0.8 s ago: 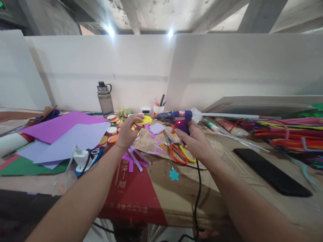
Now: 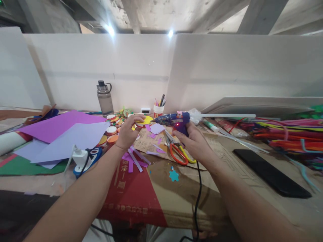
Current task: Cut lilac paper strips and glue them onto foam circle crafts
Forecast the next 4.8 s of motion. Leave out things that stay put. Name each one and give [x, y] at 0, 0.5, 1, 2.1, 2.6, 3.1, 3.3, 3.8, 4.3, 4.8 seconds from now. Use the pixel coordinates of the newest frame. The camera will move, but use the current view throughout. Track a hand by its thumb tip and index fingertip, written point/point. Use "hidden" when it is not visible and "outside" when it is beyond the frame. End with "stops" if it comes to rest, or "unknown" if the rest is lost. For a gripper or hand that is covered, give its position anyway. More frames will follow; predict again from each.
blue hot glue gun: [179, 119] [178, 119] [178, 120] [179, 120] [186, 117] [195, 137] [196, 138] [197, 142] stops
yellow foam circle craft: [144, 120] [144, 120] [144, 120] [144, 121] [137, 119] [138, 119] [139, 119] [143, 121] [145, 122] [146, 123]
left hand: [143, 125]/[143, 123] [143, 125]/[143, 122] [143, 125]/[144, 122] [143, 125]/[143, 122] [139, 123]/[139, 117] [142, 121]/[139, 116] [142, 123]/[142, 117] [143, 125]/[145, 119] [143, 126]/[147, 121] [145, 127]/[146, 123]
right hand: [174, 129]/[172, 120] [174, 129]/[173, 118] [174, 130]/[172, 120] [174, 130]/[172, 119] [181, 126]/[181, 125] [194, 139]/[199, 142] [181, 135]/[182, 136] [157, 145]/[160, 145] unknown

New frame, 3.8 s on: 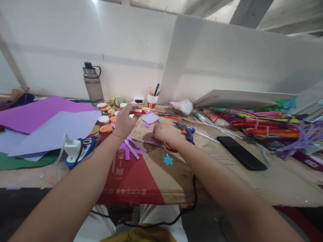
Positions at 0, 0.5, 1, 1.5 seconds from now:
yellow foam circle craft: [139, 110] [141, 112] [142, 112] [145, 112]
small lilac paper strip: [154, 131] [154, 131] [154, 131] [161, 115]
left hand: [139, 114]/[142, 108] [139, 115]/[143, 110] [141, 116]/[143, 112] [144, 117]/[144, 115]

